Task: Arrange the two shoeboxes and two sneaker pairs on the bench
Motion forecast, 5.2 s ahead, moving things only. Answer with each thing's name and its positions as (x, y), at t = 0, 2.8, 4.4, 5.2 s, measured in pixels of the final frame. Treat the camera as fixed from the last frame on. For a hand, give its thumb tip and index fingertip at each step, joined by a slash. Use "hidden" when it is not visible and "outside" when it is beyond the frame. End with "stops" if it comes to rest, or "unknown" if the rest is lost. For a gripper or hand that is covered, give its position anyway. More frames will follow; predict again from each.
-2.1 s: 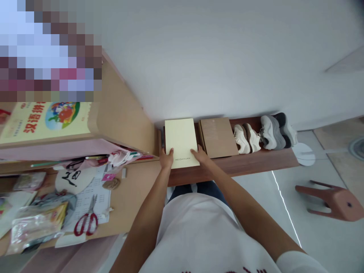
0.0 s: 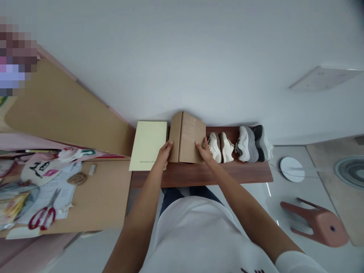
left hand: (171, 142)/(170, 140) (169, 142)/(172, 142) (184, 141)/(174, 139) (215, 157)/(208, 150)

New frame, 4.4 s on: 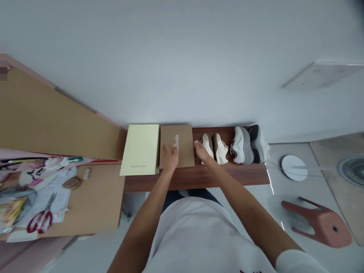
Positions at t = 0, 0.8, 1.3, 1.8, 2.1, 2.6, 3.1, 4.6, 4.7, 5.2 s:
left hand: (174, 145)/(165, 142) (209, 160)/(202, 152) (210, 164)/(207, 162) (213, 159)/(211, 155) (212, 156)/(211, 152) (208, 159)/(207, 157) (206, 160)/(205, 159) (239, 163)/(235, 157) (238, 162)/(235, 158) (245, 161)/(244, 157)

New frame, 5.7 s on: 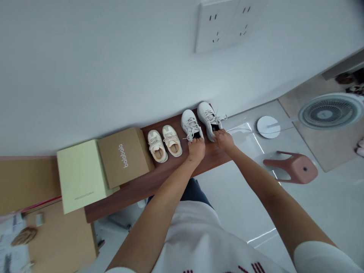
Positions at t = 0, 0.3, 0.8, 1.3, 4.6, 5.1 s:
pale yellow shoebox: (81, 174) (81, 174) (81, 174) (81, 174) (78, 178) (74, 179)
left hand: (201, 148)/(201, 143) (203, 147)/(203, 143) (215, 137)/(213, 132) (147, 203)/(151, 208) (94, 209)/(92, 195) (108, 183)/(111, 174)
right hand: (214, 138)/(215, 138) (214, 139)/(214, 139) (216, 129)/(216, 126) (191, 194)/(187, 186) (91, 204)/(97, 201) (139, 173)/(144, 165)

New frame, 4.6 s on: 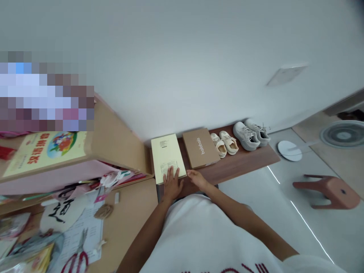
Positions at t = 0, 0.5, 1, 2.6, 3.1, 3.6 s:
brown balabala shoebox: (200, 147) (199, 145) (205, 146) (220, 137) (220, 137) (211, 140)
large white and gray sneaker: (246, 136) (246, 136) (246, 136) (238, 133) (243, 135) (250, 137)
large white and gray sneaker: (258, 133) (258, 133) (258, 133) (259, 126) (266, 135) (263, 135)
left hand: (181, 181)/(178, 170) (193, 160)/(189, 157) (236, 167)/(231, 156) (260, 141)/(255, 141) unknown
right hand: (187, 171)/(187, 172) (215, 156)/(214, 153) (216, 149)/(214, 155) (267, 134)/(265, 136) (273, 141)/(272, 143) (261, 148)/(256, 142)

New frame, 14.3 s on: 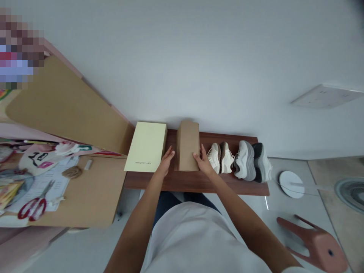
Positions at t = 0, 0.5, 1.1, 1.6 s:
left hand: (174, 151)/(171, 147) (182, 153)/(183, 154) (166, 150)/(169, 151) (169, 150)/(169, 152)
right hand: (194, 153)/(201, 144) (210, 153)/(211, 145) (195, 153)/(196, 147) (192, 153)/(192, 151)

